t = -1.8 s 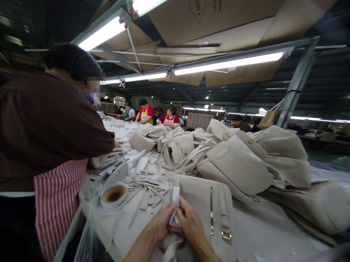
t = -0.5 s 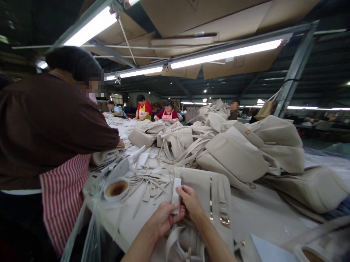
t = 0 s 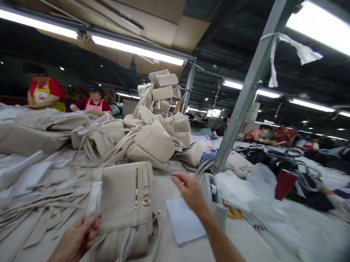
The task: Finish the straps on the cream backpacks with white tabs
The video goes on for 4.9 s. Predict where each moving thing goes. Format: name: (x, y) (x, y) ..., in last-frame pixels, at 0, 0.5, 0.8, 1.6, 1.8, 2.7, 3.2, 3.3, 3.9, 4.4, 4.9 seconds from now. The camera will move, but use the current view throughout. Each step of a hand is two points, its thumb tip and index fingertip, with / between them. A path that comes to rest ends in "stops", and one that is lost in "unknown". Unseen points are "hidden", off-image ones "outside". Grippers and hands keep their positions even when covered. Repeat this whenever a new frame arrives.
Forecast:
cream backpack with straps: (123, 205) (121, 205) (122, 208) (121, 217) (120, 221) (121, 221) (123, 218) (123, 218) (122, 208) (124, 204) (124, 205)
white paper strap tab: (94, 202) (97, 200) (95, 201) (87, 209) (90, 208) (91, 211) (91, 210) stops
left hand: (99, 213)/(98, 216) (100, 212)/(98, 215) (101, 215)/(100, 216) (101, 218)/(100, 222) (101, 216)/(103, 218) (93, 213)/(98, 225) (90, 213)/(95, 223) (90, 213)/(96, 222) (93, 211)/(97, 204) (91, 214)/(73, 215) (89, 223)/(78, 212)
right hand: (173, 180)/(171, 180) (215, 191)/(217, 200) (216, 194)/(222, 199) (91, 231)/(95, 240) (97, 224)/(99, 230) (102, 221)/(103, 228) (102, 222)/(105, 218) (102, 221)/(105, 218) (103, 223)/(98, 225) (90, 214)/(84, 222) (80, 223)/(82, 214)

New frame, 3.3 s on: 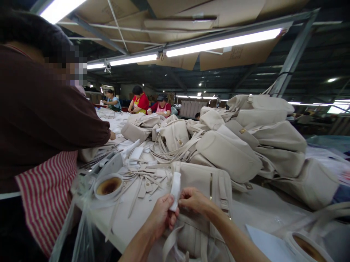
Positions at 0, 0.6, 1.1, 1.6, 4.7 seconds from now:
cream backpack with straps: (200, 213) (200, 203) (200, 200) (200, 200) (202, 206)
left hand: (176, 193)/(177, 202) (178, 193)/(175, 188) (175, 194)/(160, 187) (174, 200)/(162, 187) (237, 207)/(230, 206)
right hand: (181, 204)/(182, 203) (185, 207)/(180, 206) (175, 193)/(170, 197) (170, 197)/(168, 190) outside

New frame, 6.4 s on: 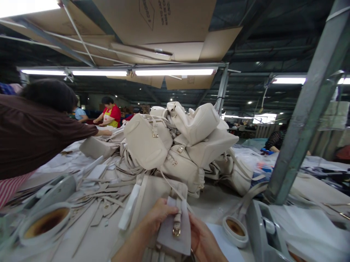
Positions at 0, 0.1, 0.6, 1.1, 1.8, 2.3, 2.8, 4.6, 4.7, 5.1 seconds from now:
cream backpack with straps: (153, 217) (154, 217) (152, 215) (153, 220) (153, 220) (154, 219) (153, 216) (152, 226) stops
white paper strap tab: (175, 227) (176, 228) (172, 229) (172, 231) (172, 232) (171, 232) (173, 230) (169, 232) (170, 232) (168, 228)
left hand: (179, 211)/(180, 211) (180, 211)/(180, 211) (179, 214)/(181, 216) (178, 211)/(177, 214) (179, 209)/(178, 212) (176, 210)/(176, 212) (177, 211)/(177, 215) (176, 206)/(174, 210) stops
right hand: (189, 211)/(177, 209) (186, 213)/(179, 210) (176, 213)/(177, 214) (178, 217)/(179, 209) (176, 218)/(177, 210) (174, 213)/(176, 210) (175, 213)/(176, 215) (178, 213)/(174, 223) (180, 207)/(176, 218) (171, 216)/(169, 207)

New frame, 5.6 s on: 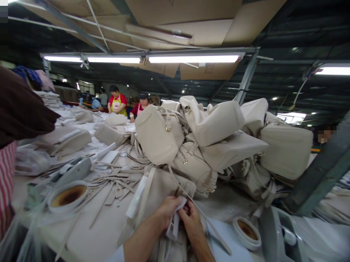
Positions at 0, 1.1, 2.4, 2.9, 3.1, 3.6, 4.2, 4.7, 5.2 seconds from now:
cream backpack with straps: (161, 213) (162, 210) (161, 210) (163, 210) (160, 200) (160, 201) (160, 202) (159, 207) (161, 207)
left hand: (186, 198)/(186, 203) (187, 206)/(190, 207) (185, 204)/(187, 210) unknown
right hand: (178, 206)/(179, 199) (183, 204)/(181, 199) (182, 200)/(179, 198) (184, 193)/(180, 202) (181, 190)/(181, 196) (296, 230)/(304, 249) outside (195, 215)/(199, 227) (184, 202)/(189, 213)

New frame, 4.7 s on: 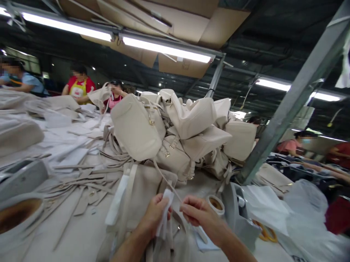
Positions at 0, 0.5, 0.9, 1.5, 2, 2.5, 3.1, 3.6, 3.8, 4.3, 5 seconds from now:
cream backpack with straps: (145, 205) (147, 205) (147, 205) (146, 204) (145, 204) (144, 204) (147, 206) (148, 207) (147, 208) (147, 213) (146, 213)
left hand: (173, 197)/(171, 203) (171, 193)/(171, 201) (168, 191)/(169, 201) (171, 191)/(173, 193) (169, 192)/(159, 186) (172, 201)/(165, 190) (172, 200)/(166, 193) (169, 197)/(170, 202) (170, 208)/(175, 214) (169, 210)/(171, 214) (169, 211)/(169, 217)
right hand: (183, 206)/(187, 215) (169, 195)/(175, 204) (169, 203)/(172, 205) (164, 198)/(166, 200) (164, 200)/(163, 193) (170, 187)/(163, 185) (165, 187)/(161, 186) (177, 187)/(171, 191) (176, 207)/(170, 204) (163, 214)/(165, 214) (163, 217)/(164, 217)

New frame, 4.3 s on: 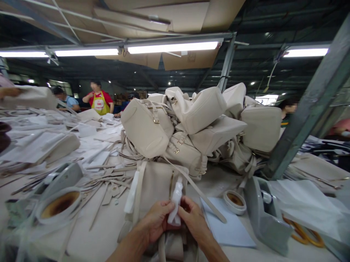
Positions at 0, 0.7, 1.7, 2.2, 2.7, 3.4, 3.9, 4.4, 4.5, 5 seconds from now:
cream backpack with straps: (157, 204) (157, 204) (152, 206) (154, 195) (154, 196) (156, 202) stops
left hand: (178, 202)/(181, 207) (177, 203)/(179, 209) (183, 207)/(182, 212) (183, 211)/(178, 216) (183, 212)/(178, 217) (182, 215)/(180, 217) (183, 216)/(183, 216) (181, 213)/(182, 215) (178, 207)/(180, 215) (177, 206)/(182, 210)
right hand: (173, 205)/(175, 206) (172, 208)/(175, 209) (174, 195)/(175, 205) (217, 195)/(217, 205) (263, 197)/(267, 207) (252, 242)/(262, 260) (179, 219)/(183, 228) (178, 215)/(183, 227) (179, 218)/(182, 228) (177, 215)/(177, 215)

